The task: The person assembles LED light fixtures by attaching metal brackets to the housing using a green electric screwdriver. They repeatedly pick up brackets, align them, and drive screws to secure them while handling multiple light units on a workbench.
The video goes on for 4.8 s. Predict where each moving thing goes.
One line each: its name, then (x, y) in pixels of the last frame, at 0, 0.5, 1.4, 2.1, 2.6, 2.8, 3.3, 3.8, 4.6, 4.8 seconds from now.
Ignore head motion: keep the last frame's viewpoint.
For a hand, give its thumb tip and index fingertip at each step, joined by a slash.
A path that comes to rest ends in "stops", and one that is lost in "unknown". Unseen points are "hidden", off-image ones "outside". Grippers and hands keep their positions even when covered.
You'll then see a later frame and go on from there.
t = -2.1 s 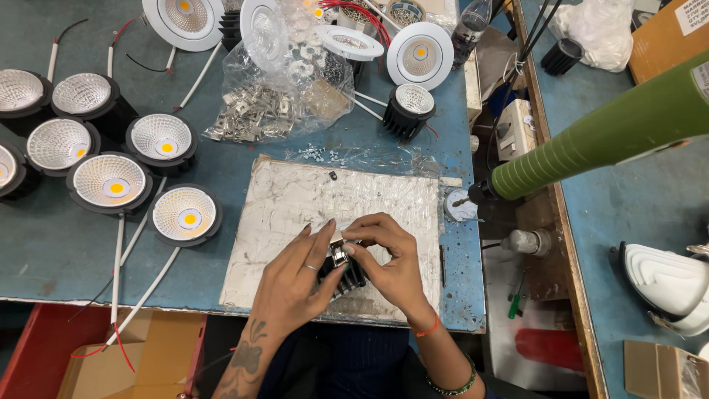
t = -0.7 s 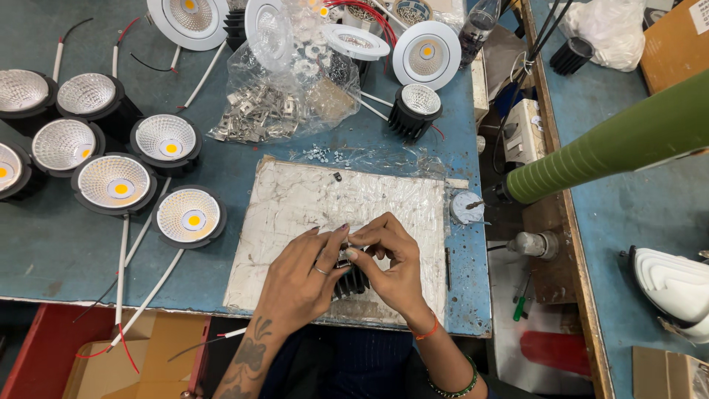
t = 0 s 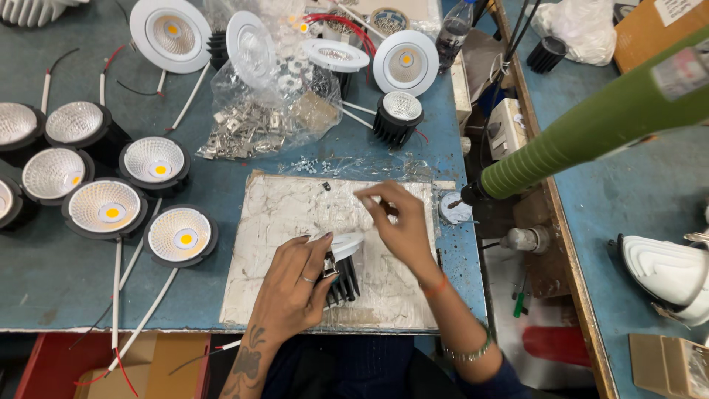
green electric screwdriver: (598, 124) (598, 124) (598, 124) (598, 124) (598, 124) (611, 117) (623, 117) (611, 99) (596, 139) (606, 119)
black finned LED downlight with white trim: (341, 272) (338, 262) (332, 257) stops
metal spring clip bracket: (329, 264) (321, 247) (320, 233) (320, 235) (321, 238) (322, 237) (324, 237) (323, 238) (326, 236) (327, 234)
small screw: hidden hidden (427, 250) (444, 226) (450, 202) (449, 210) (443, 211) (447, 201) (464, 214) (441, 218)
left hand: (332, 277)/(329, 235) (324, 260)/(318, 216) (326, 251)/(316, 198) (325, 250)/(320, 205) (323, 253)/(319, 206) (323, 252)/(318, 204) (325, 251)/(320, 204) (325, 252)/(320, 204) (328, 250)/(324, 204) (330, 248)/(325, 202)
right hand: (367, 203)/(359, 198) (325, 196)/(324, 190) (427, 252)/(427, 243) (446, 227)/(455, 208) (454, 205)/(455, 191) (454, 217)/(454, 204) (445, 219)/(446, 204) (441, 208)/(446, 197) (636, 172)/(557, 115) (661, 157)/(556, 104)

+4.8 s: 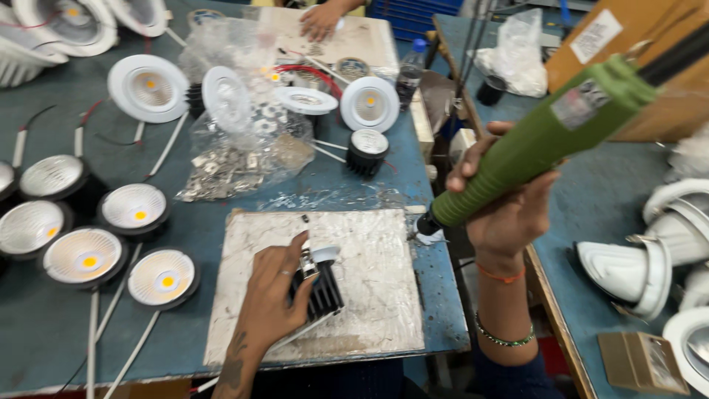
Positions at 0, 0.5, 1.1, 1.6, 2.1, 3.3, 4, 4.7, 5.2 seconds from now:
green electric screwdriver: (532, 144) (462, 134) (391, 133) (380, 139) (386, 143) (375, 144) (379, 150) (482, 183) (494, 181)
black finned LED downlight with white trim: (319, 284) (318, 282) (317, 282) (318, 282) (319, 282) (320, 281) (320, 282) (327, 289) (331, 295)
metal spring clip bracket: (308, 264) (308, 255) (307, 254) (307, 253) (308, 253) (308, 253) (308, 254) (317, 272) (322, 286)
small screw: (409, 238) (321, 256) (294, 252) hidden hidden hidden hidden (370, 262) (395, 257)
left hand: (312, 277)/(305, 233) (314, 270)/(303, 222) (312, 270)/(302, 222) (313, 268)/(302, 222) (313, 269)/(302, 222) (315, 269)/(304, 224) (314, 270)/(303, 224) (320, 287)/(314, 241) (325, 299)/(319, 255)
right hand: (570, 172)/(490, 135) (502, 172)/(394, 171) (440, 164)/(337, 165) (424, 173)/(335, 161) (434, 180)/(335, 171) (410, 183)/(327, 170) (421, 186)/(332, 170) (502, 211)/(443, 171) (412, 255)/(421, 214)

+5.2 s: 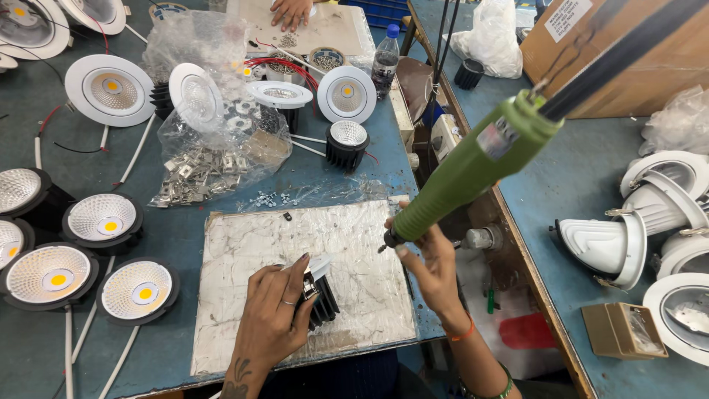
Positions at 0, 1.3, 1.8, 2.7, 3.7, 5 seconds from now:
green electric screwdriver: (471, 168) (511, 144) (507, 143) (523, 120) (475, 110) (356, 121)
black finned LED downlight with white trim: (318, 294) (318, 294) (319, 293) (319, 298) (306, 277) (307, 277)
metal spring clip bracket: (308, 285) (307, 286) (307, 287) (306, 288) (292, 251) (293, 248)
small screw: (380, 250) (371, 251) (388, 248) (398, 231) (333, 243) hidden
left hand: (313, 298)/(303, 254) (310, 300)/(300, 257) (310, 299)/(301, 258) (310, 301)/(302, 259) (298, 265)/(285, 220) (300, 264)/(286, 217)
right hand: (396, 247)/(404, 205) (371, 256)/(375, 237) (388, 252)/(386, 229) (396, 238)/(399, 209) (529, 141)/(412, 147) (401, 140)/(309, 143)

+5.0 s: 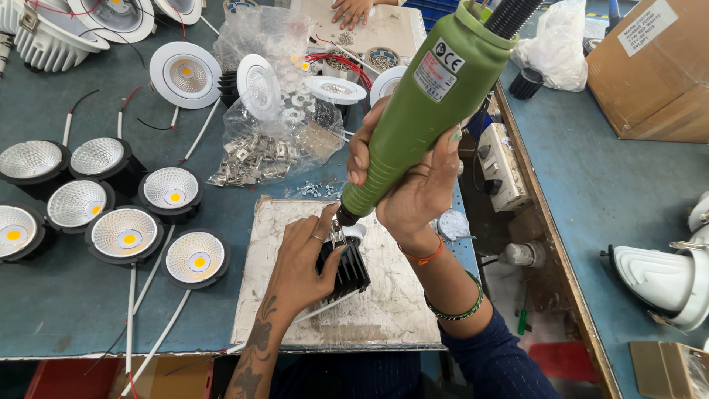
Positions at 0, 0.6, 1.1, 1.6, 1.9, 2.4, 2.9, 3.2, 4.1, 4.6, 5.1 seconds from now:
green electric screwdriver: (423, 111) (412, 110) (401, 104) (417, 114) (410, 137) (389, 121) (396, 129) (392, 123) (396, 112) (525, 103) (522, 127)
metal spring clip bracket: (337, 234) (333, 230) (337, 234) (339, 238) (337, 238) (338, 235) (340, 237) (339, 236) (332, 229) (327, 223) (330, 229)
small screw: hidden hidden hidden hidden hidden hidden hidden hidden hidden (369, 219) (354, 242)
left hand: (340, 250)/(334, 203) (337, 245)/(327, 203) (340, 246)/(333, 201) (340, 250)/(335, 205) (339, 249)/(331, 205) (340, 248)/(331, 208) (343, 250)/(335, 207) (341, 249)/(332, 206) (336, 242)/(328, 198) (331, 241)/(320, 191) (345, 250)/(323, 202)
right hand: (469, 134)/(373, 130) (447, 145)/(356, 142) (432, 143)/(353, 130) (445, 157)/(360, 147) (437, 161)/(358, 145) (408, 150)/(350, 124) (426, 160)/(354, 133) (422, 152)/(354, 130) (407, 127)/(353, 137) (567, 136)/(470, 113) (567, 168)/(459, 138)

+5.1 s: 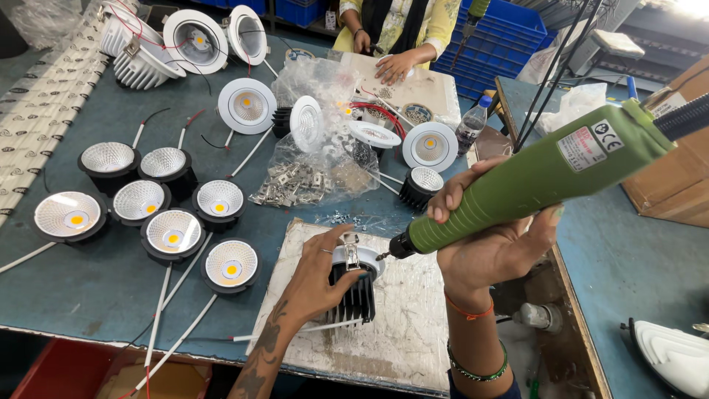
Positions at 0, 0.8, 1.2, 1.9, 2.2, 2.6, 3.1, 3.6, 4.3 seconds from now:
green electric screwdriver: (532, 177) (535, 174) (534, 176) (513, 167) (473, 157) (466, 156) (459, 157) (447, 152) (456, 129)
black finned LED downlight with white trim: (352, 285) (357, 293) (358, 290) (361, 287) (362, 284) (362, 284) (363, 283) (365, 283) (365, 273)
metal spring clip bracket: (351, 252) (361, 267) (358, 264) (361, 255) (360, 253) (362, 254) (362, 256) (363, 256) (359, 247)
left hand: (362, 273)/(348, 226) (363, 287)/(368, 237) (366, 281)/(356, 245) (366, 269)/(362, 227) (365, 269)/(361, 225) (365, 269)/(363, 226) (364, 269)/(362, 225) (365, 271)/(363, 232) (363, 259)/(360, 217)
right hand: (568, 214)/(478, 181) (573, 218)/(482, 181) (573, 217)/(481, 185) (529, 210)/(457, 178) (487, 193)/(426, 162) (481, 194)/(421, 164) (483, 195)/(404, 175) (474, 186)/(402, 166) (458, 156)/(393, 158)

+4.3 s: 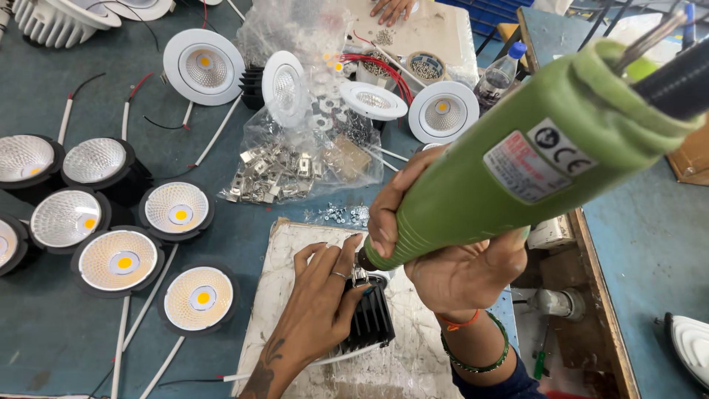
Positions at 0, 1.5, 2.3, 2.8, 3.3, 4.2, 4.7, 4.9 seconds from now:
green electric screwdriver: (521, 161) (678, 267) (666, 296) (641, 263) (567, 235) (632, 281) (606, 286) (629, 289)
black finned LED downlight with white trim: (368, 309) (365, 320) (370, 321) (376, 314) (378, 315) (378, 321) (380, 326) (382, 329)
metal spring clip bracket: (359, 275) (365, 311) (372, 312) (381, 295) (381, 298) (385, 310) (399, 325) (403, 330)
small screw: hidden (423, 358) (439, 375) (415, 369) hidden hidden hidden hidden
left hand: (365, 288)/(358, 237) (377, 330)/(369, 278) (384, 328)/(374, 280) (392, 313)/(380, 262) (393, 315)/(380, 262) (397, 326)/(387, 275) (412, 345)/(401, 292) (415, 350)/(401, 296)
right hand: (535, 227)/(407, 188) outside/(587, 272) outside/(575, 265) outside/(537, 259) (627, 300)/(488, 229) outside/(551, 275) (605, 337)/(623, 279) (516, 386)/(564, 378)

